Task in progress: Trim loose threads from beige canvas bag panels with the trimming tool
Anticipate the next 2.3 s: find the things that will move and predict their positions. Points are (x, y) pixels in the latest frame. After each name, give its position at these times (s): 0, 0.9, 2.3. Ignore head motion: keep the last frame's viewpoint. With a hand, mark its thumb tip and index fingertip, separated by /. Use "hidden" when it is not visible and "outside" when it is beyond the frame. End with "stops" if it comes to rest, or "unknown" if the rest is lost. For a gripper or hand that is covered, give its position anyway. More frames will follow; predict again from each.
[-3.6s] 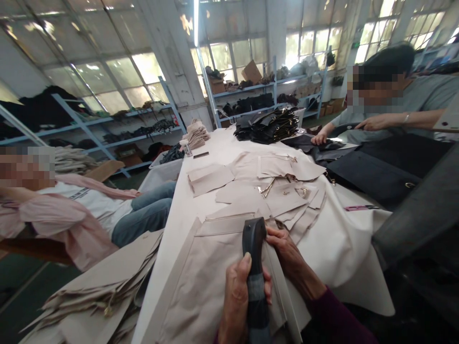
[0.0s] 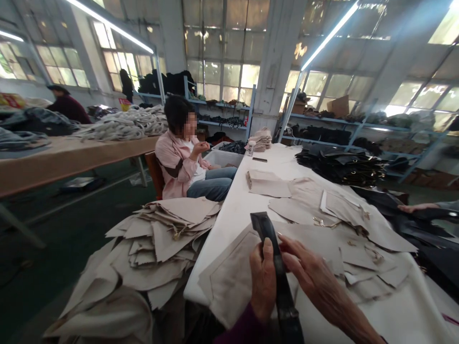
black handheld thread trimmer: (275, 263) outside outside
beige canvas bag panel with zipper: (247, 277) (286, 309) (280, 295)
left hand: (268, 240)/(277, 248) (313, 269)/(314, 276) (318, 276)/(311, 279)
right hand: (284, 255)/(275, 239) outside unknown

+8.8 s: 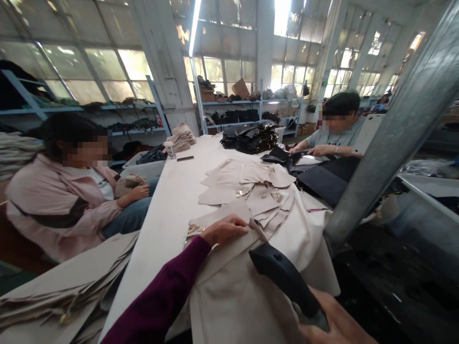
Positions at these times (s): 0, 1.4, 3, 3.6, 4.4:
black handheld thread trimmer: hidden (272, 238) (314, 276) (315, 266) (279, 228)
beige canvas bag panel with zipper: (240, 287) (248, 279) hidden (176, 259) (210, 248)
left hand: (249, 232)/(248, 236) (235, 232)/(234, 241) unknown

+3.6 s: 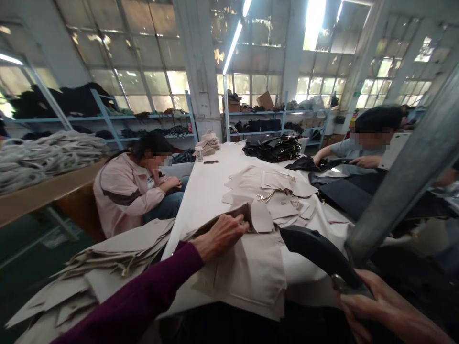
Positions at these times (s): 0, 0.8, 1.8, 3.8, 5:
black handheld thread trimmer: (331, 259) (299, 225) (320, 247) hidden (317, 266)
beige canvas bag panel with zipper: (212, 239) (236, 237) (235, 245) (228, 240) (232, 247)
left hand: (239, 229)/(243, 229) (256, 263)/(262, 262) (267, 268)/(274, 250) (204, 247)/(204, 239) (253, 274)/(252, 244)
right hand: (335, 291)/(341, 305) (293, 236)/(300, 245) (319, 269)/(334, 292) unknown

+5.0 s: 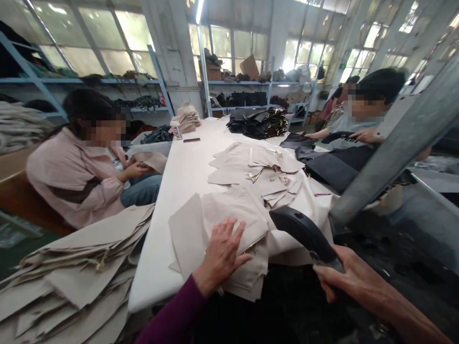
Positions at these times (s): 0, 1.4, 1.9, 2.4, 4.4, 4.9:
black handheld thread trimmer: (312, 240) hidden hidden (297, 237) hidden hidden
beige canvas bag panel with zipper: (222, 229) (222, 223) (219, 218) (219, 223) hidden (190, 175)
beige canvas bag panel with zipper: (247, 277) (247, 277) (247, 277) (247, 277) (247, 277) (219, 237)
left hand: (246, 252)/(244, 224) (230, 253)/(236, 248) (228, 227)/(225, 232) (233, 218)/(232, 221) unknown

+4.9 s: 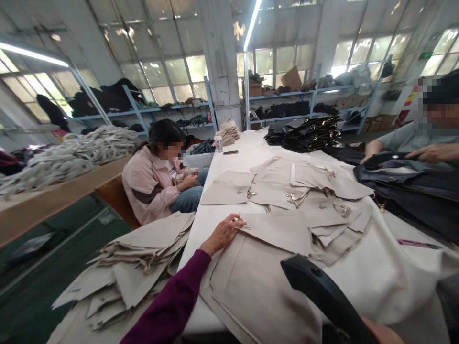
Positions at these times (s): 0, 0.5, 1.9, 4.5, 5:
black handheld thread trimmer: hidden hidden (290, 256) outside (276, 325)
beige canvas bag panel with zipper: (255, 272) (246, 281) (253, 271) (260, 272) (259, 271)
left hand: (238, 231)/(247, 227) (227, 225)/(231, 230) (222, 219)/(229, 223) (228, 239)/(228, 243) (228, 235)/(230, 237)

